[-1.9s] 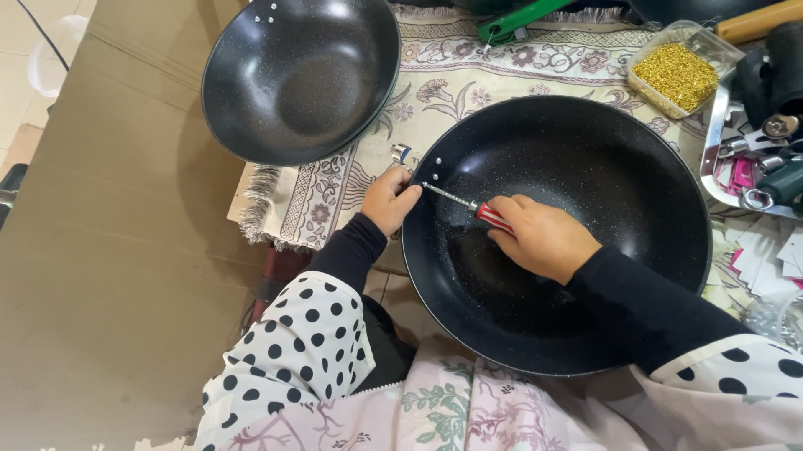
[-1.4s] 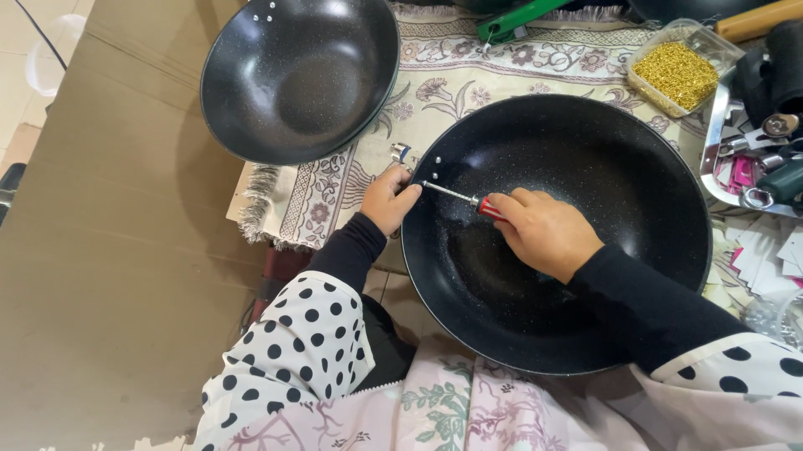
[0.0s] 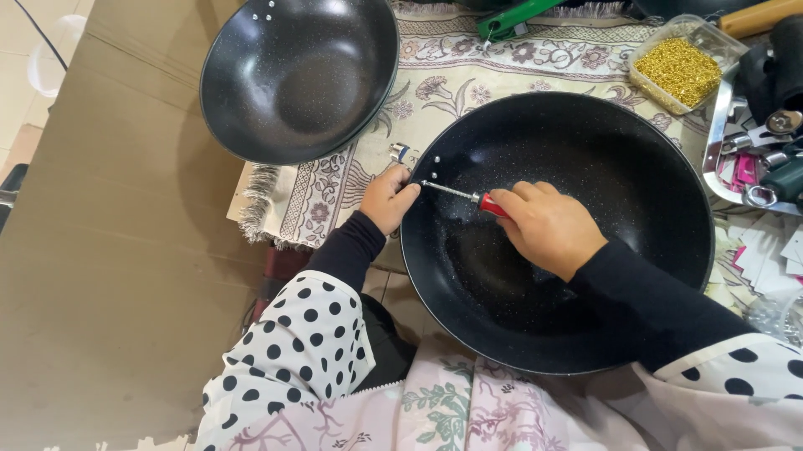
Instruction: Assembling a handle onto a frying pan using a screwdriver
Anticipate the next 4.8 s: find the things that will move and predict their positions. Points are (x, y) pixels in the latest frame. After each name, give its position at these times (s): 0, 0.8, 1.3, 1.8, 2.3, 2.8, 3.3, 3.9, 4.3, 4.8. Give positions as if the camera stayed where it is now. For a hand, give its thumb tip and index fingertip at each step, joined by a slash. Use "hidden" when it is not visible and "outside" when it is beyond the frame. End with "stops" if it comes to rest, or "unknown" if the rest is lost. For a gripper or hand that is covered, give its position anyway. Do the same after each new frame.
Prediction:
red-handled screwdriver: (487, 202) (480, 216) (488, 196) (487, 192) (494, 203) (491, 205) (490, 221) (490, 221) (494, 203) (491, 223)
large black frying pan: (557, 233) (558, 235) (560, 233) (562, 234) (557, 271) stops
left hand: (416, 185)/(412, 189) (417, 184)/(414, 185) (422, 182)/(419, 181) (421, 197)/(419, 189) (421, 205)/(423, 197) stops
right hand: (505, 222)/(497, 197) (485, 243)/(487, 204) (504, 216)/(499, 191) (516, 209)/(511, 192) (513, 210)/(514, 195) (526, 217)/(522, 208) (503, 256)/(510, 216) (502, 230)/(499, 221) (523, 220)/(520, 202) (508, 259)/(508, 219)

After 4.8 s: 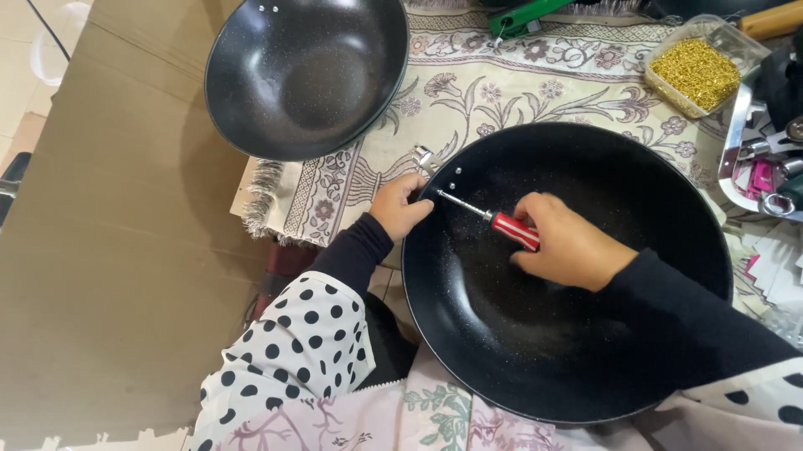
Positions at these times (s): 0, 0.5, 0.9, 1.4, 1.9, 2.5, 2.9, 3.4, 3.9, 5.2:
red-handled screwdriver: (499, 222) (494, 228) (506, 201) (497, 224) (503, 208) (496, 216) (497, 208) (497, 204) (493, 209) (497, 212)
left hand: (430, 203)/(430, 197) (429, 202)/(431, 195) (430, 201)/(430, 190) (434, 200)/(430, 192) (437, 194)/(430, 190) (434, 194)/(428, 188) (432, 194)/(427, 189) (430, 194)/(424, 190) (429, 194)/(424, 189) (418, 175)/(421, 192)
right hand: (517, 259)/(518, 219) (494, 242)/(497, 229) (535, 213)/(522, 195) (503, 231)/(508, 224) (526, 226)/(526, 209) (521, 248)/(522, 214) (517, 223)/(520, 204) (526, 220)/(528, 208) (510, 226)/(516, 205) (511, 233)/(518, 207)

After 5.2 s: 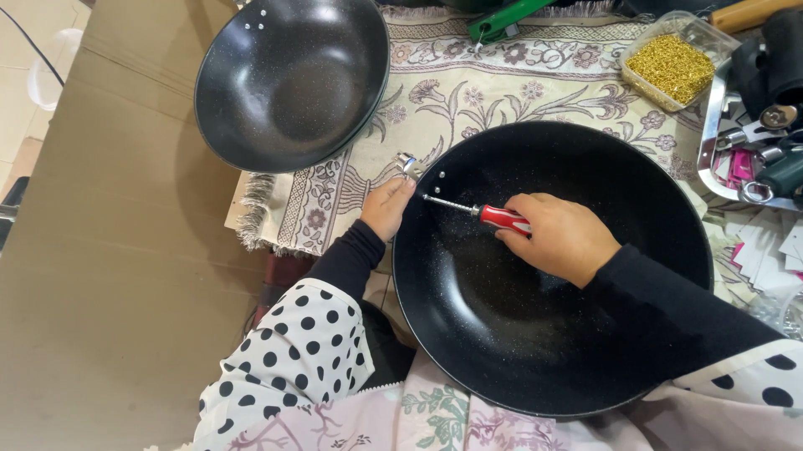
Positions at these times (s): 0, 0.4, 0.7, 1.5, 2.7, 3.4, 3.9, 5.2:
left hand: (409, 181)/(413, 197) (409, 179)/(411, 198) (406, 179)/(411, 199) (410, 179)/(410, 201) (421, 197)/(413, 198) stops

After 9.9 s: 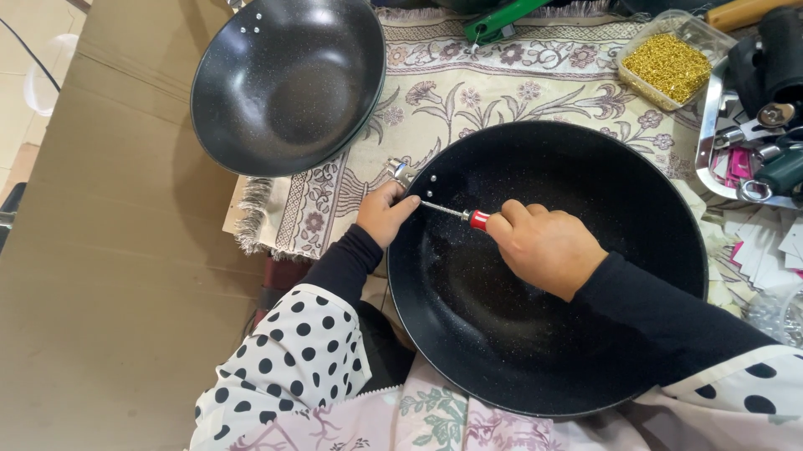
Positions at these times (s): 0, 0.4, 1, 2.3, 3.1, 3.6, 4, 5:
right hand: (506, 238)/(503, 229) (505, 237)/(504, 230) (504, 240)/(505, 232) (491, 261)/(491, 220) (507, 253)/(506, 225) (490, 233)/(489, 230) (507, 232)/(501, 220) (486, 235)/(487, 225)

